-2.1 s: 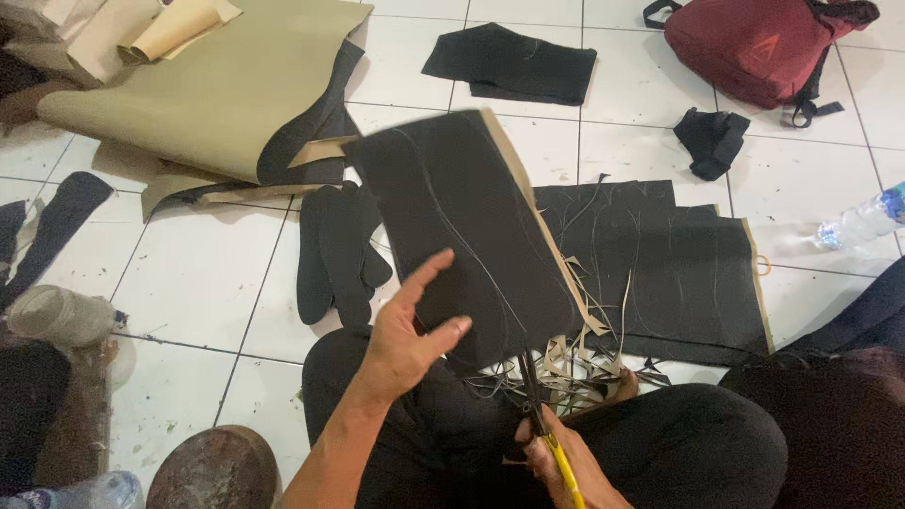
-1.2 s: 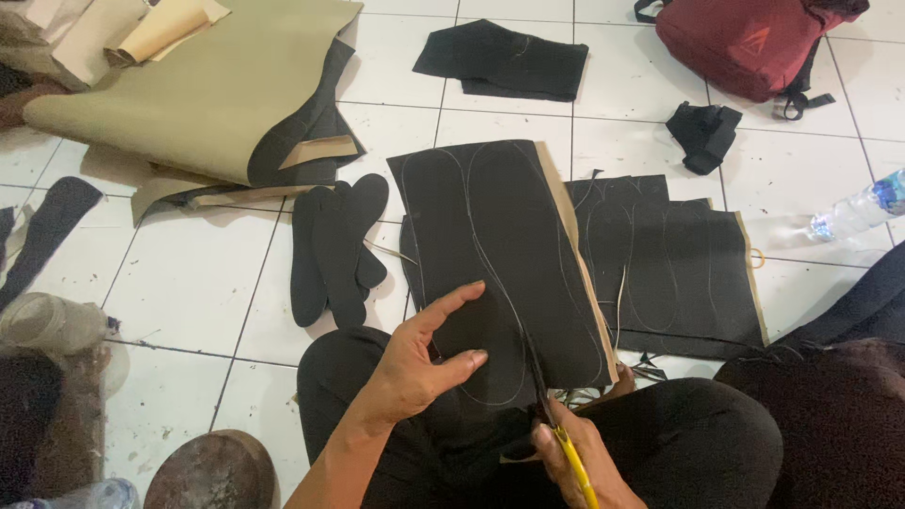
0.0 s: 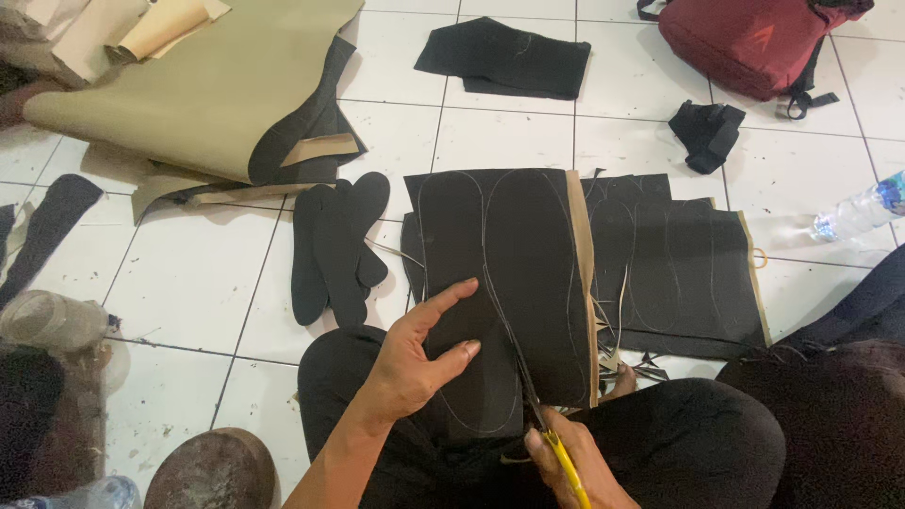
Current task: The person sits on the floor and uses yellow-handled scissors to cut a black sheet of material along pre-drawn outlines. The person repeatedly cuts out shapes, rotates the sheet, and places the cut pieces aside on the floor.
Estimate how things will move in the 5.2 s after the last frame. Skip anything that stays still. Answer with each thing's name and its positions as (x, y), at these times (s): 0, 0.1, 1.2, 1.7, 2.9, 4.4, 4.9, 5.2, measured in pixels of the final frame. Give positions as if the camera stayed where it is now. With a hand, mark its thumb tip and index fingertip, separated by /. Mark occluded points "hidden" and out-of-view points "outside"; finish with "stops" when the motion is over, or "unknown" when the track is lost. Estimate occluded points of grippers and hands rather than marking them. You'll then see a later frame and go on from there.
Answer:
yellow-handled scissors: (543, 423) (543, 424) (542, 423) (545, 420) hidden hidden (540, 388) (542, 398)
black sheet cut to insole shape: (481, 294) (481, 295) (489, 319) (488, 321) (507, 375) (523, 406) (495, 417) (487, 431)
black strip with tan edge: hidden hidden hidden hidden hidden (568, 317) (517, 301) (517, 301)
left hand: (475, 351)/(475, 292) (475, 351)/(475, 292) (486, 365)/(491, 302) (492, 368)/(492, 302) (499, 356)/(496, 293) (518, 370)/(513, 314) (501, 363)/(504, 325) (508, 373)/(519, 333)
right hand: (528, 438)/(541, 457) (526, 439)/(534, 453) (524, 429)/(508, 409) (527, 431)/(537, 446) unknown

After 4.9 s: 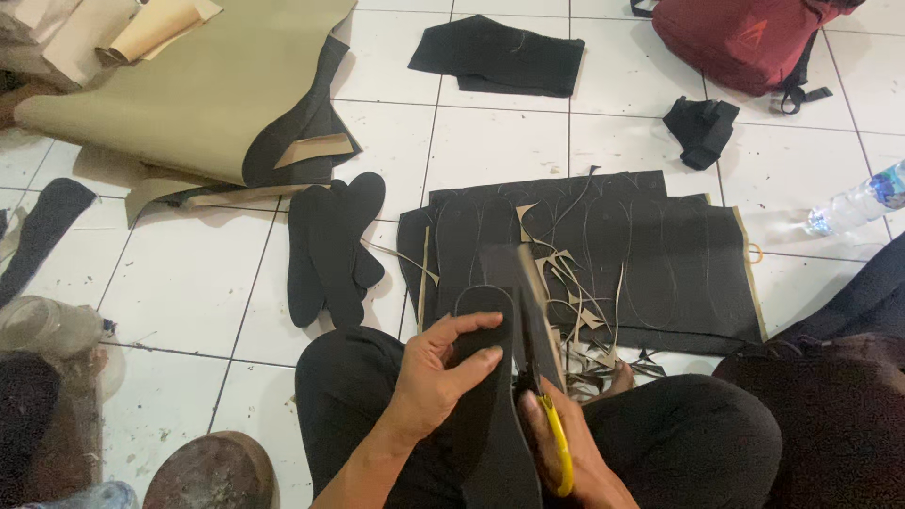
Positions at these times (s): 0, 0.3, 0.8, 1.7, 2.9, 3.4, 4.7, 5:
yellow-handled scissors: (537, 387) (539, 397) (548, 396) (563, 406) (539, 411) (555, 401) (543, 403) (551, 397)
black sheet cut to insole shape: (492, 417) (484, 432) (481, 435) (437, 439) (386, 361) (400, 357) (425, 294) (432, 303)
left hand: (497, 362)/(500, 324) (504, 373)/(515, 332) (509, 376)/(518, 333) (482, 385)/(511, 346) (501, 342)/(502, 340) (523, 353)/(525, 375) (509, 336)/(489, 315) (522, 346)/(503, 323)
right hand: (524, 399)/(508, 409) (530, 419)/(496, 386) (539, 408)/(511, 396) (553, 424)/(563, 436) (522, 421)/(501, 411) (540, 408)/(517, 395) (524, 417)/(509, 397) (532, 409)/(519, 357)

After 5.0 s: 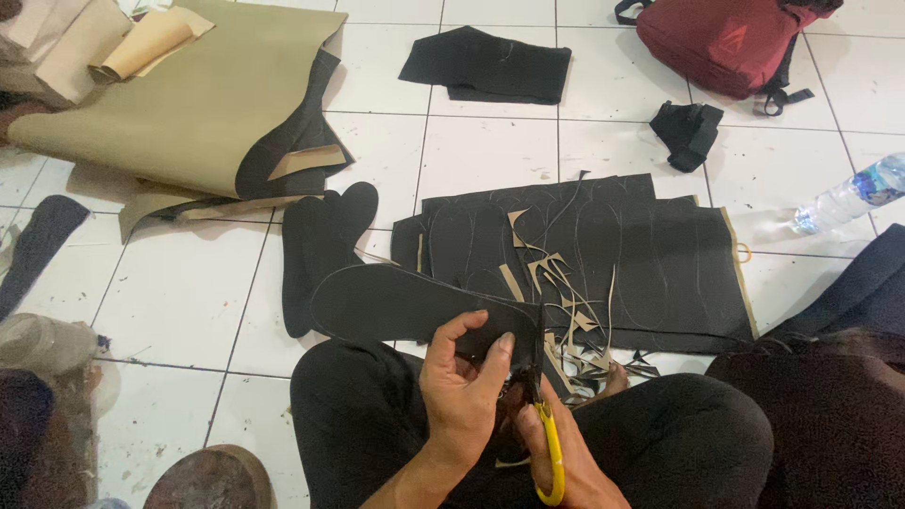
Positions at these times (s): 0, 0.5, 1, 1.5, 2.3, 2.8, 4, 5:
yellow-handled scissors: (539, 397) (544, 396) (545, 396) (544, 402) (543, 413) (532, 421) (540, 429) (552, 442)
black sheet cut to insole shape: (420, 308) (423, 301) (433, 287) (428, 281) (423, 261) (428, 270) (451, 286) (478, 334)
left hand: (509, 348)/(490, 326) (510, 348)/(493, 324) (499, 345)/(485, 314) (491, 346)/(478, 307) (474, 346)/(470, 295) (447, 325)/(446, 284) (472, 346)/(466, 292) (482, 352)/(473, 299)
right hand: (520, 409)/(508, 359) (528, 409)/(507, 372) (530, 404)/(503, 380) (525, 406)/(497, 371) (531, 425)/(540, 440) (516, 436)/(517, 448) (524, 445)/(530, 397) (573, 378)/(523, 360)

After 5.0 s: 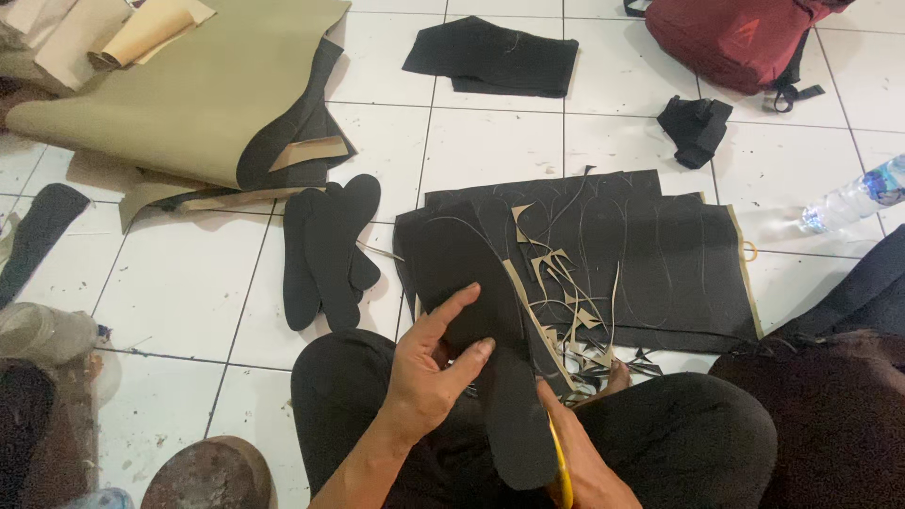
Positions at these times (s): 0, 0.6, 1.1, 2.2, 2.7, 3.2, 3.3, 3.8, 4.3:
yellow-handled scissors: (556, 441) (547, 416) (558, 400) (559, 405) (558, 405) (565, 395) (565, 395) (567, 402) (568, 410)
black sheet cut to insole shape: (484, 332) (490, 336) (508, 356) (499, 387) (477, 394) (483, 416) (479, 418) (447, 422) (430, 429)
left hand: (487, 351)/(479, 296) (492, 356)/(485, 300) (503, 374)/(504, 317) (498, 361)/(492, 307) (485, 364)/(485, 312) (503, 387)/(509, 331) (500, 387)/(509, 332) (479, 389)/(499, 339) (464, 398)/(491, 350)
right hand: (577, 378)/(527, 358) (510, 432)/(502, 392) (541, 397)/(521, 402) (539, 408)/(515, 392) (542, 414)/(528, 422) (549, 401)/(528, 378) (546, 400)/(527, 393) (551, 414)/(556, 427) (554, 428)/(557, 438)

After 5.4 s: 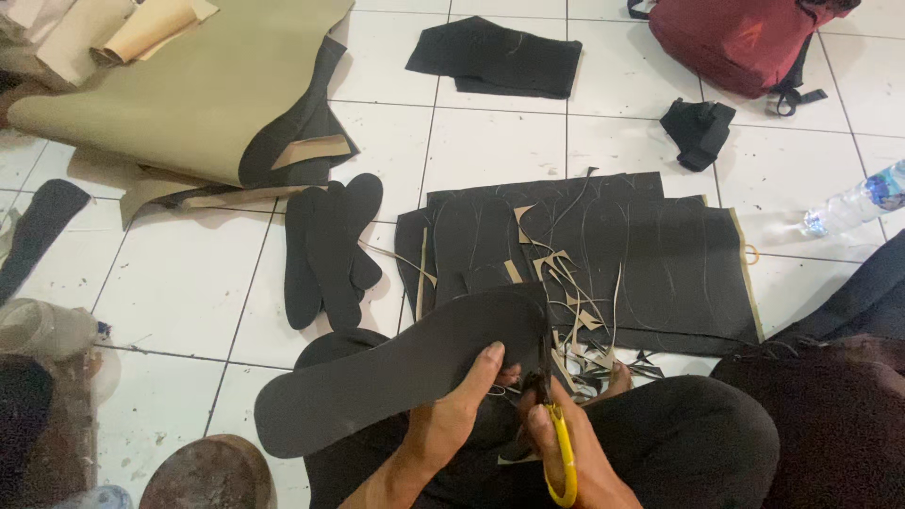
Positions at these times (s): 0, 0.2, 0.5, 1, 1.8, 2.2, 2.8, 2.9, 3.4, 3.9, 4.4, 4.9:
yellow-handled scissors: (549, 400) (557, 395) (564, 402) (566, 406) (564, 411) (544, 402) (557, 399) (557, 400) (558, 402) (557, 405) (558, 396) (563, 400)
black sheet cut to insole shape: (407, 370) (408, 365) (407, 361) (397, 351) (380, 315) (416, 271) (419, 266) (422, 260) (426, 254) (435, 251) (457, 257) (460, 257)
left hand: (499, 370)/(495, 355) (499, 378)/(505, 356) (500, 382)/(503, 355) (503, 370)/(504, 370) (455, 367)/(476, 351) (494, 348)/(467, 324) (509, 353)/(495, 319) (507, 352)/(494, 316) (497, 351)/(487, 308) (486, 348)/(483, 306) (506, 369)/(506, 330) (502, 371)/(506, 331)
right hand: (531, 413)/(515, 401) (542, 406)/(517, 375) (548, 404)/(525, 364) (551, 415)/(533, 414) (548, 420)/(530, 425) (530, 415)/(528, 386) (543, 405)/(521, 390) (539, 404)/(516, 378) (542, 410)/(521, 406) (541, 416)/(526, 421) (541, 406)/(532, 400) (548, 408)/(539, 415)

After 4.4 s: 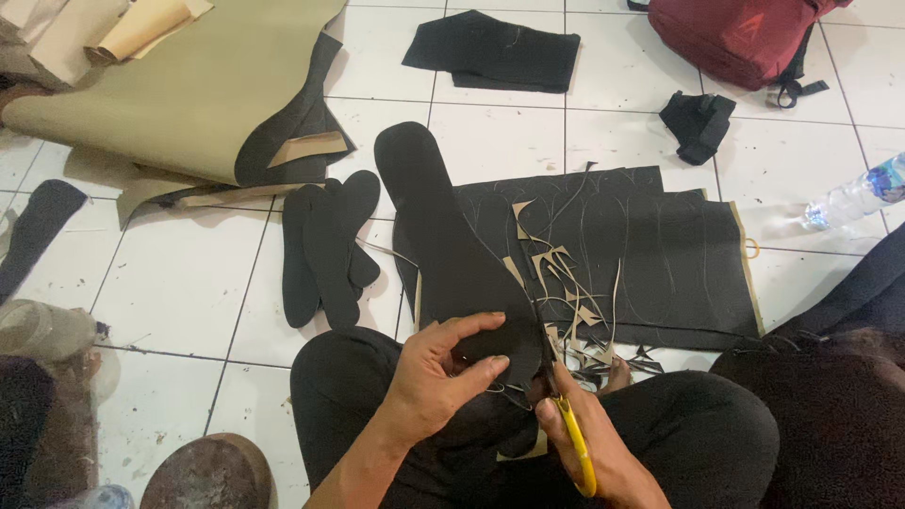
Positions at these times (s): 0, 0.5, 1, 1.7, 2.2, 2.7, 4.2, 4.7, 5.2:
yellow-handled scissors: (556, 393) (561, 397) (563, 398) (564, 394) (558, 398) (563, 400) (564, 394) (631, 357) (597, 365)
black sheet cut to insole shape: (452, 254) (455, 254) (455, 257) (463, 260) (467, 265) (467, 266) (481, 275) (329, 258) (337, 259)
left hand: (502, 367)/(502, 327) (498, 370)/(502, 328) (494, 371)/(498, 330) (495, 376)/(504, 341) (497, 374)/(508, 342) (493, 372)/(505, 343) (489, 370)/(499, 326) (333, 328)/(320, 307) (530, 367)/(510, 332)
right hand: (538, 404)/(530, 398) (545, 405)/(536, 413) (549, 410)/(550, 424) (549, 407)/(539, 416) (541, 408)/(516, 398) (547, 409)/(534, 415) (551, 400)/(543, 410) (619, 363)/(612, 389) (575, 367)/(589, 392)

